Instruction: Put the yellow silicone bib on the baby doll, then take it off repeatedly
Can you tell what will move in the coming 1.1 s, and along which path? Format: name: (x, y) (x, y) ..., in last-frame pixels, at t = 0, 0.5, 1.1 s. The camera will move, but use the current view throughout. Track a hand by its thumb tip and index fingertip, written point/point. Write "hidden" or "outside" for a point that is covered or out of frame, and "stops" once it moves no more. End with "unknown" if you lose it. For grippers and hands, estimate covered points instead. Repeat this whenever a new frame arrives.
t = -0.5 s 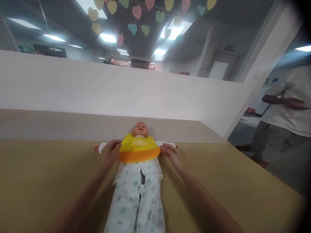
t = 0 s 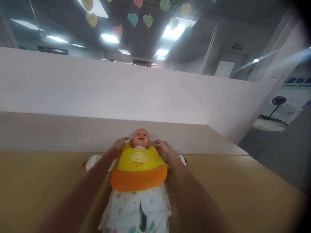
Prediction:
baby doll in white pajamas: (139, 184) (138, 187) (141, 214)
yellow silicone bib: (139, 168) (139, 168) (142, 217)
right hand: (155, 141)/(154, 143) (151, 139)/(149, 140) (160, 162)/(156, 157)

